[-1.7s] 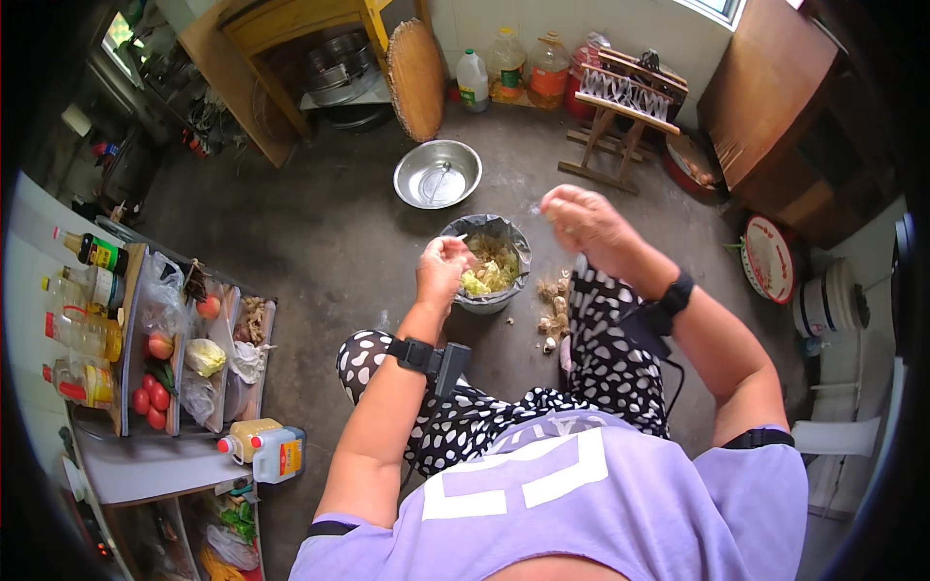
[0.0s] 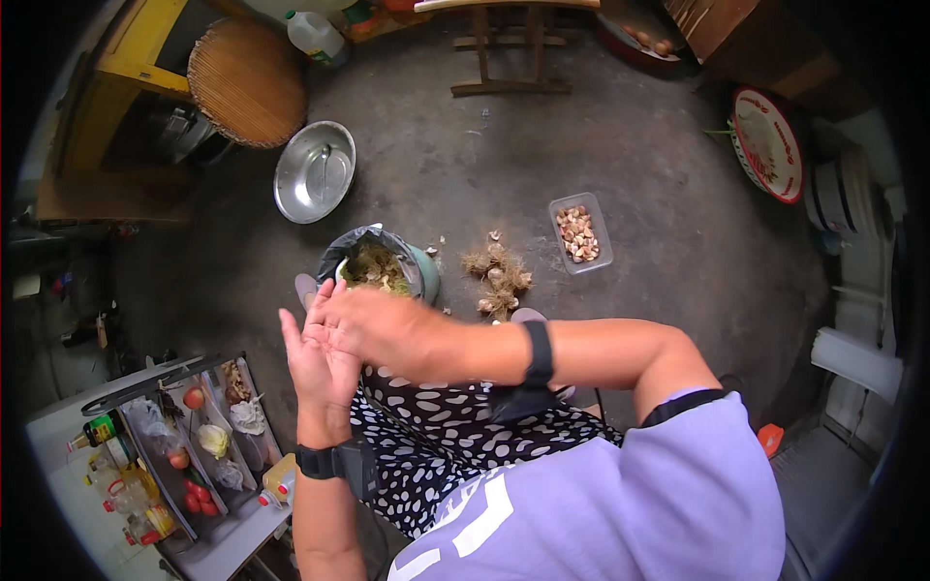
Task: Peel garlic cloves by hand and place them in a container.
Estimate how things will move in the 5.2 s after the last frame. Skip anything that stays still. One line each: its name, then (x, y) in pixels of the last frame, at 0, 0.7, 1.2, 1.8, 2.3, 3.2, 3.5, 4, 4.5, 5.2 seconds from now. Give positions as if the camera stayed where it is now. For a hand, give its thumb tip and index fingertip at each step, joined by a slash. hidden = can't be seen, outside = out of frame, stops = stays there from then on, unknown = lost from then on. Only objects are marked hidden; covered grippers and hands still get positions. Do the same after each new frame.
garlic bulb with dry roots: hidden hidden hidden hidden hidden hidden (509, 263) (497, 226) (373, 291) (340, 298)
left hand: (283, 308)/(330, 281) (257, 371)/(307, 316) (262, 393)/(302, 365) (271, 385)/(310, 360) (280, 377)/(321, 355) (285, 375)/(329, 356) (286, 372)/(330, 351) (294, 359)/(328, 344) (355, 297)/(362, 284) (335, 294)/(338, 296)
right hand: (355, 338)/(327, 319) (325, 434)/(280, 405) (522, 289)/(516, 285) (542, 274)/(535, 270) (544, 270)/(537, 264) (489, 266)/(487, 262) (507, 263)/(520, 258) (499, 223)/(498, 222) (372, 276)/(367, 279) (341, 306)/(334, 284)

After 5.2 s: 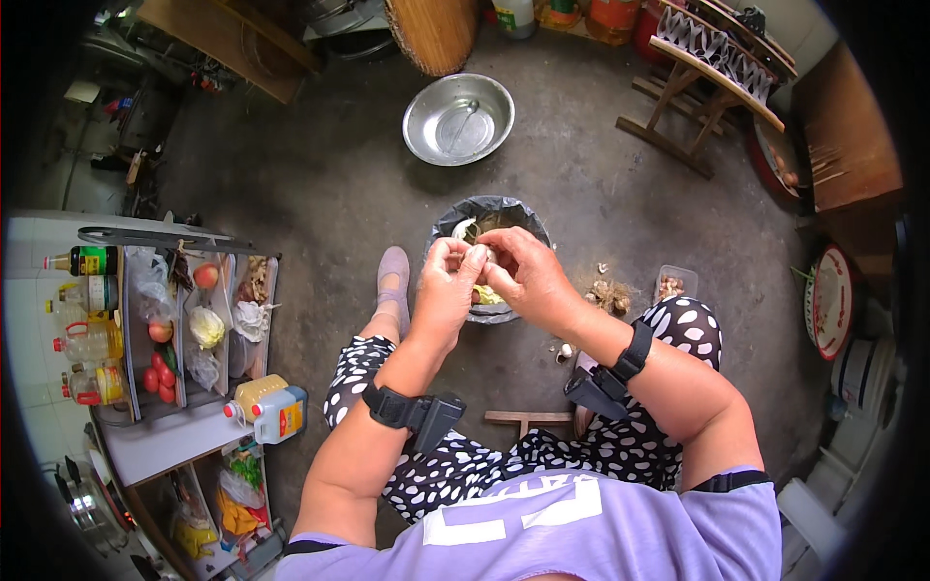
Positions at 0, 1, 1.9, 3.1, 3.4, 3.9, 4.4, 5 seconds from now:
garlic bulb with dry roots: (485, 257) (484, 259) (473, 265) (473, 272) (460, 267) (467, 276) (460, 278) (471, 272)
left hand: (481, 250)/(479, 253) (475, 255)/(471, 275) (461, 255)/(466, 256) (453, 253)/(471, 269) (446, 251)/(464, 258) (457, 259)/(468, 274) (444, 249)/(462, 269) (454, 255)/(478, 265)
right hand: (487, 266)/(487, 240) (488, 260)/(482, 251) (471, 269)/(480, 259) (485, 256)/(483, 256) (491, 255)/(495, 245) (467, 281)/(471, 269) (499, 236)/(487, 247) (465, 276)/(481, 261)

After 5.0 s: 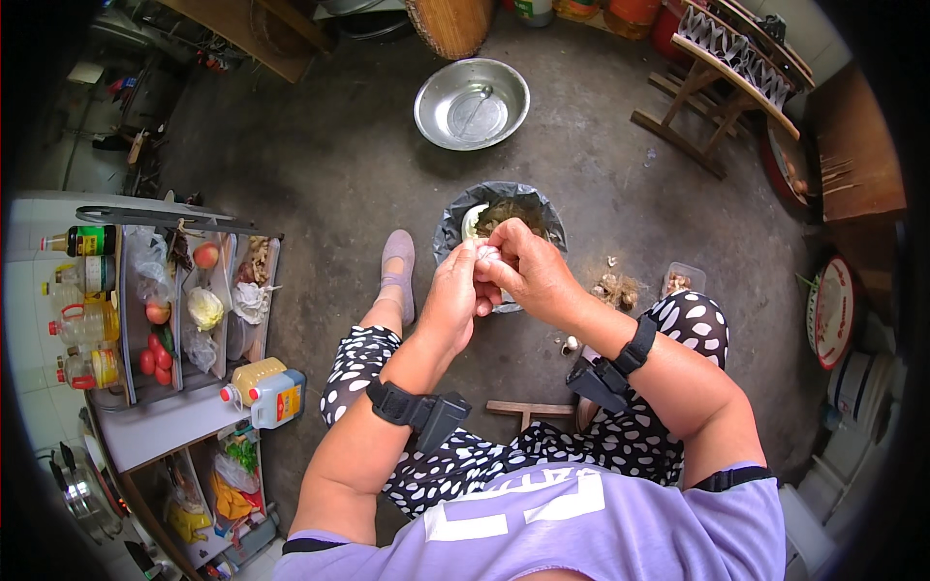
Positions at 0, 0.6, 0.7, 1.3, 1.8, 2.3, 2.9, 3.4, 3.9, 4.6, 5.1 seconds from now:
left hand: (470, 241)/(494, 251) (460, 240)/(481, 254) (468, 238)/(483, 255) (482, 240)/(489, 256) (448, 225)/(493, 255) (479, 238)/(502, 262) (461, 229)/(489, 257) (467, 227)/(498, 250) (471, 241)/(498, 248) (481, 241)/(492, 250) (498, 259)/(489, 243)
right hand: (481, 263)/(497, 248) (501, 240)/(496, 245) (499, 242)/(495, 248) (509, 232)/(501, 238) (510, 237)/(500, 238) (493, 251)/(499, 253) (523, 212)/(516, 223) (497, 247)/(502, 246) (488, 265)/(499, 253) (505, 232)/(505, 245) (502, 245)/(504, 240)

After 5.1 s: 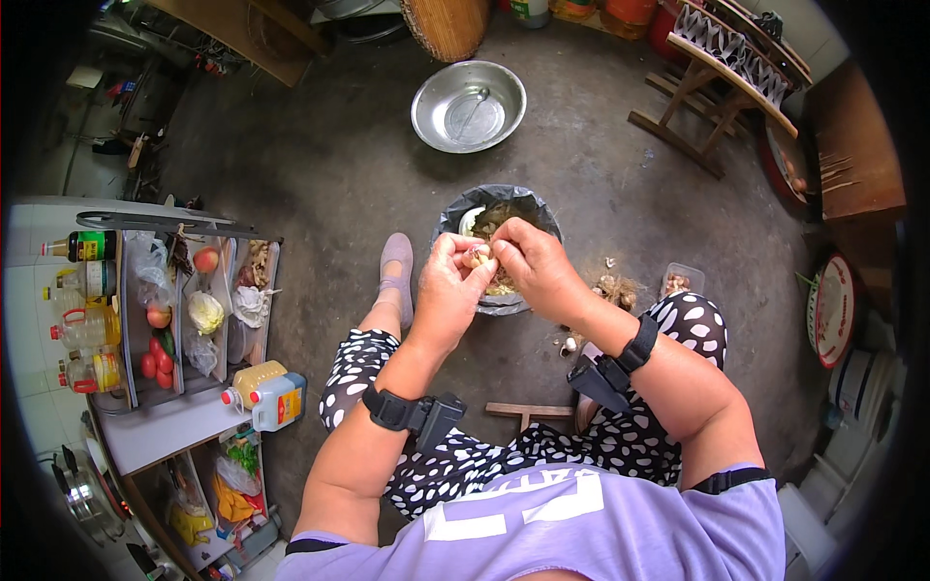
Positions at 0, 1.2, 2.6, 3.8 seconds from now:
left hand: (494, 263)/(484, 246) (481, 265)/(475, 259) (486, 257)/(474, 236) (470, 242)/(475, 240)
right hand: (497, 248)/(499, 243) (511, 225)/(506, 241) (493, 243)/(490, 237) (499, 246)/(489, 243)

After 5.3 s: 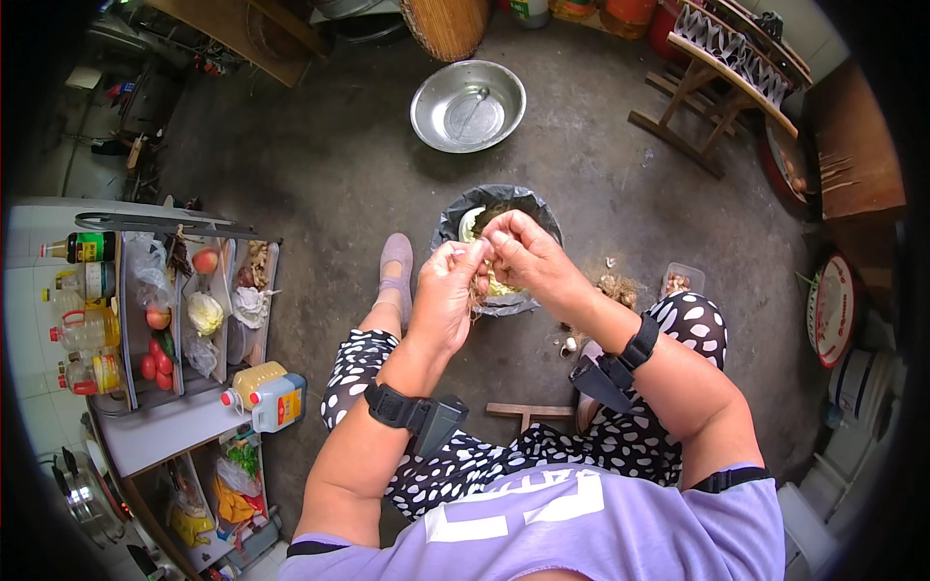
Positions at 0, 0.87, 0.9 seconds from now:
right hand: (497, 234)/(490, 242) (484, 263)/(493, 253) (485, 263)/(494, 253)

